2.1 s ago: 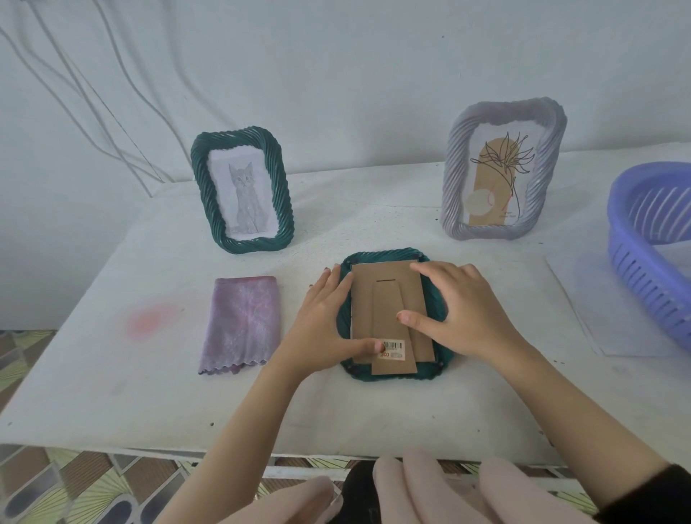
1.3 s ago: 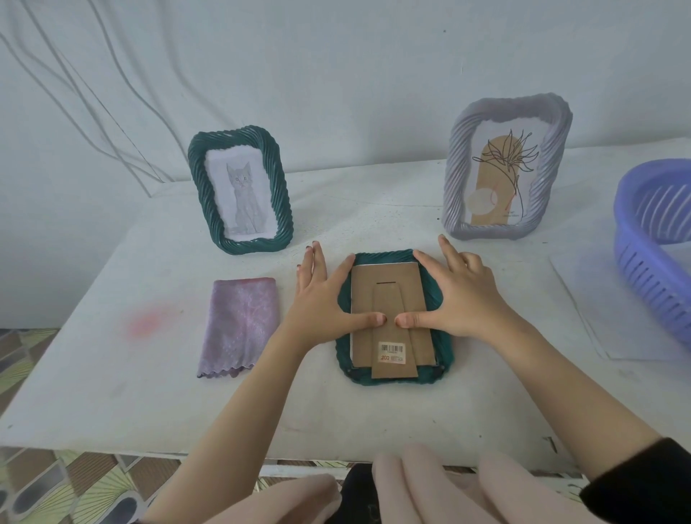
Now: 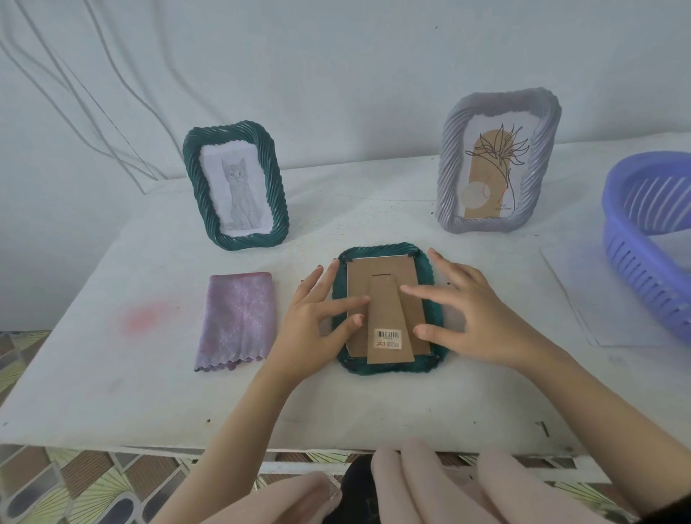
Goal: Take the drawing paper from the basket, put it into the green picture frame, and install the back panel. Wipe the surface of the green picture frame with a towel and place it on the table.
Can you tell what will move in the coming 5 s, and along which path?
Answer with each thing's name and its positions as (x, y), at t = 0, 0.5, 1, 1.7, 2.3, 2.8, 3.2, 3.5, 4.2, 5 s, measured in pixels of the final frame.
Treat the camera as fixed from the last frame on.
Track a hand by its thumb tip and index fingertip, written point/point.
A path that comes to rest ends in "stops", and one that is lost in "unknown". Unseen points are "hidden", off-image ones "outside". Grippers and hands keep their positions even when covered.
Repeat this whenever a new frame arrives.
green picture frame: (389, 309) (388, 310) (388, 311) (388, 309) (352, 279) (378, 295) (384, 303) stops
purple towel: (236, 321) (236, 321) (236, 321) (236, 321) (236, 321) (236, 321) (236, 321) (236, 321) (268, 309) (378, 288)
left hand: (363, 316)/(372, 294) (361, 365)/(369, 320) (359, 358)/(362, 327) (374, 335)/(368, 312) (365, 249)/(354, 245) (339, 291)/(359, 279) (334, 302)/(326, 277) (307, 293)/(304, 273) (257, 297)/(248, 268) (357, 281)/(357, 250)
right hand: (414, 329)/(399, 284) (425, 365)/(406, 315) (423, 358)/(410, 321) (430, 332)/(418, 293) (456, 259)/(422, 241) (429, 294)/(423, 263) (421, 307)/(417, 274) (423, 299)/(417, 262) (420, 293)/(417, 261) (406, 276)/(419, 225)

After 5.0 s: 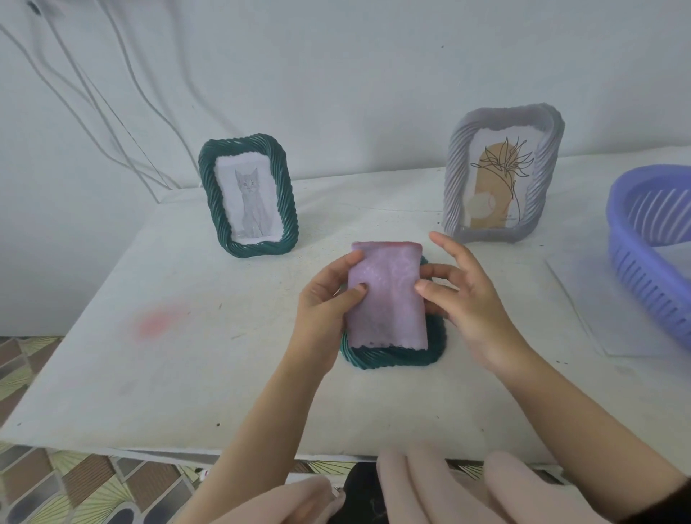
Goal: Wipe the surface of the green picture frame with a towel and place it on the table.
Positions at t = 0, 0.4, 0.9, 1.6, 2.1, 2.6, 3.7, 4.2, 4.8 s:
purple towel: (387, 295) (401, 303) (386, 279) (394, 278) (407, 338) (379, 289) (361, 306) (254, 330) (255, 327)
left hand: (366, 288)/(367, 258) (378, 340)/(344, 278) (375, 357)/(343, 283) (375, 357)/(344, 284) (375, 357)/(344, 283) (375, 357)/(344, 284) (341, 294)/(317, 264) (227, 320)/(252, 288) (358, 339)/(363, 290)
right hand: (414, 284)/(427, 234) (423, 283)/(410, 251) (371, 295)/(373, 256) (389, 283)/(381, 265) (400, 343)/(380, 333) (371, 300)/(358, 280) (380, 286)/(374, 244) (421, 306)/(426, 264) (427, 302)/(437, 250)

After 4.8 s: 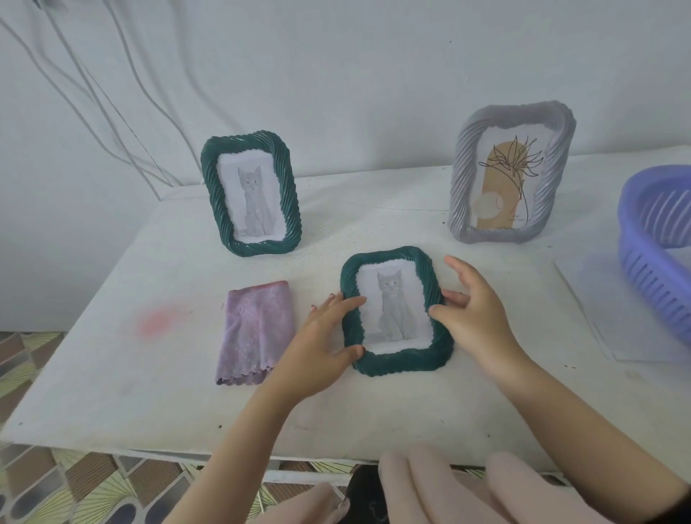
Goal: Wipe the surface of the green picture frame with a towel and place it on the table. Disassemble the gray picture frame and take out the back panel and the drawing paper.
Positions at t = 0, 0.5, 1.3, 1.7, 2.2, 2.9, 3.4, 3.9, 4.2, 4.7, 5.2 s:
green picture frame: (396, 310) (392, 302) (393, 285) (376, 207) (366, 178) stops
gray picture frame: (511, 173) (511, 173) (511, 173) (511, 173) (511, 173) (511, 173) (511, 173) (511, 173) (499, 182) (489, 213) (442, 281)
left hand: (362, 341)/(368, 292) (341, 322)/(334, 261) (338, 300)/(339, 235) (321, 234)/(314, 160) (318, 200)/(317, 131) (323, 198)/(322, 135) (324, 204)/(321, 132) (450, 225)/(449, 167) (447, 230)/(440, 173) (442, 178)/(397, 168) (379, 266)/(395, 230)
right hand: (433, 304)/(443, 251) (436, 295)/(437, 243) (458, 250)/(455, 209) (436, 158)/(420, 125) (414, 133)/(401, 112) (417, 135)/(401, 120) (415, 177)/(419, 151) (541, 208)/(572, 173) (544, 209)/(562, 170) (502, 236)/(525, 178) (494, 270)/(489, 239)

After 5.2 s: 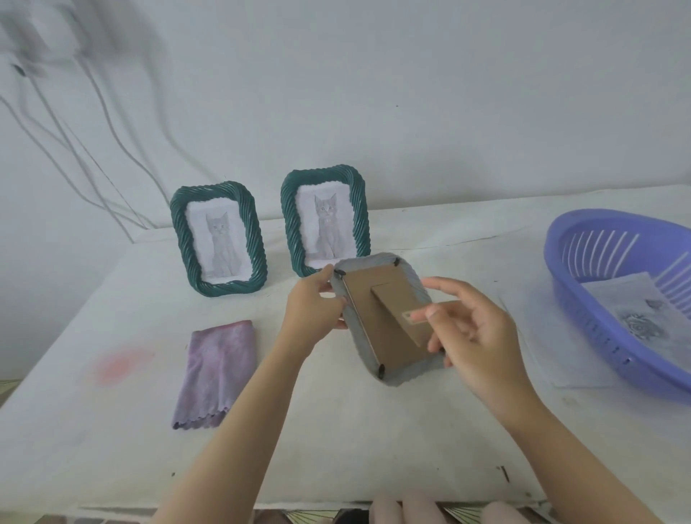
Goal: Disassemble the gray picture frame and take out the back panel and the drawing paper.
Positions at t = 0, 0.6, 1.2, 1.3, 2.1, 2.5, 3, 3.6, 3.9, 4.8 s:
gray picture frame: (389, 318) (365, 352) stops
brown cardboard back panel: (389, 318) (364, 350) (360, 353) stops
left hand: (335, 304)/(350, 271) (312, 327)/(310, 296) (358, 384)/(325, 301) (357, 386)/(324, 301) (357, 388)/(332, 293) (358, 382)/(329, 299) (332, 418)/(327, 392) (334, 418)/(334, 406) (338, 419)/(334, 410) (358, 402)/(320, 318)
right hand: (429, 307)/(421, 280) (411, 345)/(411, 310) (363, 370)/(388, 288) (363, 375)/(388, 291) (365, 380)/(381, 292) (366, 378)/(381, 295) (399, 419)/(390, 385) (400, 417)/(389, 396) (397, 417)/(388, 409) (385, 350)/(386, 316)

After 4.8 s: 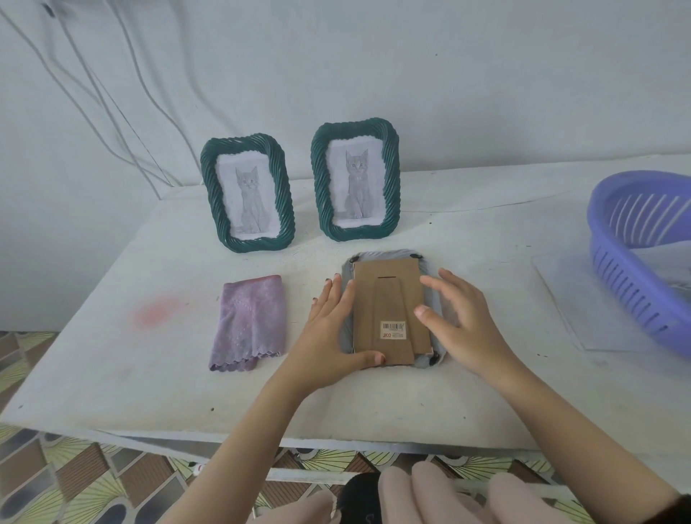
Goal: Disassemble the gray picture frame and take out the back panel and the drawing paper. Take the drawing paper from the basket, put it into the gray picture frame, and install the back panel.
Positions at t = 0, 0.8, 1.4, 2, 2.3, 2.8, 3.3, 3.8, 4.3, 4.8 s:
brown cardboard back panel: (391, 309) (405, 291) (481, 296) stops
flower drawing paper: hidden hidden (393, 302) (393, 303) (391, 300) (407, 287) (470, 261) (526, 262) (589, 286) (583, 298)
purple plastic basket: (651, 258) (651, 258) (651, 258) (651, 258) (651, 258) (651, 258) (651, 258) outside outside outside
left hand: (387, 353)/(350, 273) (388, 358)/(355, 283) (372, 314)/(366, 293) (372, 326)/(365, 297) (373, 328)/(364, 296) (377, 322)/(363, 286) (427, 274)/(426, 254) (491, 279)/(505, 257) (564, 298)/(572, 273) (573, 309)/(576, 285)
right hand: (416, 306)/(417, 273) (443, 291)/(441, 257) (522, 295)/(506, 278) (423, 299)/(419, 273) (411, 303)/(411, 287) (439, 286)/(430, 276) (507, 276)/(506, 255) (685, 312)/(647, 293) outside (673, 293)/(647, 280)

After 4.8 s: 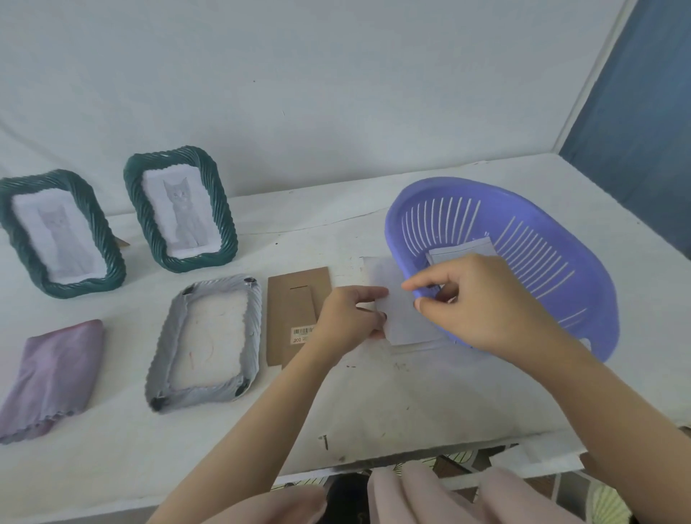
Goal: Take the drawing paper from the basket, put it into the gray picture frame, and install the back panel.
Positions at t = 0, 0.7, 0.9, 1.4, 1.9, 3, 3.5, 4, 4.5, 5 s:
cat drawing paper: (466, 259) (476, 285) (473, 287) (463, 265) (376, 282) (206, 334) (210, 337) stops
left hand: (379, 316)/(385, 291) (404, 277)/(405, 239) (403, 277)/(407, 247) (392, 268)/(398, 230) (340, 273)/(349, 261) (169, 337)/(177, 319) (179, 342)/(175, 315) (184, 349)/(178, 322) (179, 350)/(177, 322) (164, 343)/(175, 318)
right hand: (418, 296)/(397, 286) (486, 296)/(491, 262) (489, 325)/(492, 277) (506, 250)/(497, 222) (338, 329)/(348, 285) (215, 336)/(223, 303) (221, 331)/(230, 299) (226, 332)/(234, 301) (221, 331)/(227, 299) (221, 330)/(227, 298)

